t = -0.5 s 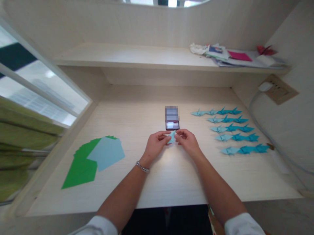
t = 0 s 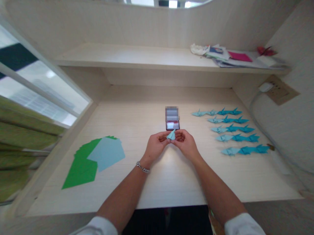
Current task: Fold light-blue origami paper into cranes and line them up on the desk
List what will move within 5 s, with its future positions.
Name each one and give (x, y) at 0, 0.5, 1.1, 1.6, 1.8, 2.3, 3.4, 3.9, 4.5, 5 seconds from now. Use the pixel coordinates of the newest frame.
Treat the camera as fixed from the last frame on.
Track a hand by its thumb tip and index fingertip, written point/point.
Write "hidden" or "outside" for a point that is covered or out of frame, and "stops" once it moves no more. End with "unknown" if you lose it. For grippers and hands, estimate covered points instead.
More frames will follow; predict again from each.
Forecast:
left hand: (173, 141)/(173, 132) (169, 135)/(170, 134) (171, 136)/(170, 136) (170, 135)/(170, 136) (172, 137)/(171, 136) (169, 134)/(170, 135) (169, 134)/(169, 135) (170, 134)/(170, 135) (174, 141)/(172, 131) (173, 140)/(172, 132)
right hand: (171, 141)/(175, 134) (175, 135)/(175, 131) (171, 139)/(173, 132) (176, 134)/(176, 133) (177, 135)/(176, 134) (179, 137)/(174, 132) (175, 139)/(173, 138) (172, 142)/(169, 141) (175, 135)/(172, 137) (174, 136)/(171, 135)

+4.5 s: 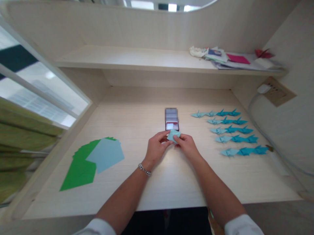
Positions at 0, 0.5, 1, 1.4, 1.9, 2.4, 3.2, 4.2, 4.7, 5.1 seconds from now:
light-blue folded origami paper: (173, 135) (173, 135) (170, 134) (169, 135) (170, 135) (167, 139) (167, 141) stops
left hand: (174, 143)/(171, 132) (173, 142)/(172, 133) (168, 136)/(169, 134) (168, 136)/(166, 133) (170, 137)/(169, 132) (169, 138)/(169, 134) (169, 136)/(170, 133) (172, 141)/(172, 135) stops
right hand: (174, 137)/(172, 138) (174, 137)/(171, 136) (176, 135)/(174, 132) (173, 137)/(171, 135) (173, 138)/(172, 134) (170, 142)/(170, 137) (171, 139)/(169, 142) (172, 140)/(171, 137) stops

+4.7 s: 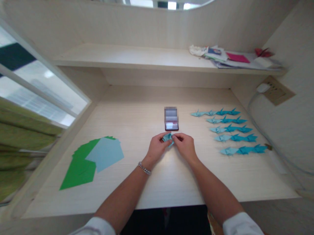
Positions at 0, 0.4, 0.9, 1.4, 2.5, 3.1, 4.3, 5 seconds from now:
left hand: (172, 141)/(171, 133) (171, 141)/(172, 136) (171, 143)/(173, 138) (172, 144)/(174, 140) (172, 148)/(175, 143) (173, 145)/(174, 143) (172, 142)/(171, 132) (173, 141)/(171, 133)

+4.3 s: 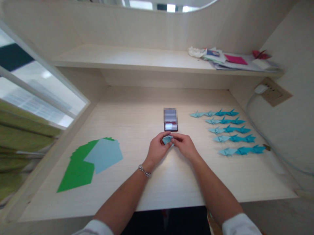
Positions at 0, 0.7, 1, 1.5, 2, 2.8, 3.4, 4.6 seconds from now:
left hand: (172, 143)/(171, 133) (172, 142)/(170, 134) (172, 142)/(171, 134) (172, 142)/(171, 135) (173, 142)/(171, 133) (169, 137)/(171, 134) stops
right hand: (172, 140)/(169, 135) (173, 138)/(171, 135) (173, 138)/(171, 136) (171, 139)/(169, 135) (173, 136)/(171, 136) (174, 135)/(172, 136) (175, 134)/(171, 136) (172, 137)/(171, 137)

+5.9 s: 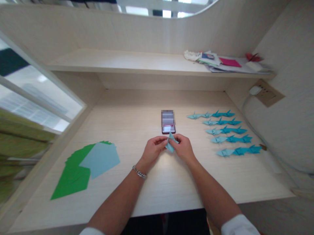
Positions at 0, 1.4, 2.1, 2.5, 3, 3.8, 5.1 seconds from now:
light-blue folded origami paper: (170, 143) (168, 142) (168, 145) (170, 149) (169, 152) stops
left hand: (168, 142)/(169, 139) (166, 139)/(168, 137) (168, 141)/(168, 140) (171, 144)/(172, 145) (172, 146)/(172, 148) (172, 148)/(171, 152) (173, 147)/(172, 151)

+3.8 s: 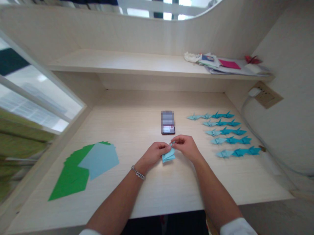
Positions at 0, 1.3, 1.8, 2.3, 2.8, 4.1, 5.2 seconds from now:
light-blue folded origami paper: (168, 154) (169, 155) (170, 154) (168, 146) (169, 142) (169, 148) (171, 143)
left hand: (172, 149)/(171, 153) (172, 148)/(171, 152) (173, 148)/(172, 153) (168, 142)/(170, 142) (170, 145)/(169, 137) (167, 144)/(168, 142) (173, 149)/(169, 141)

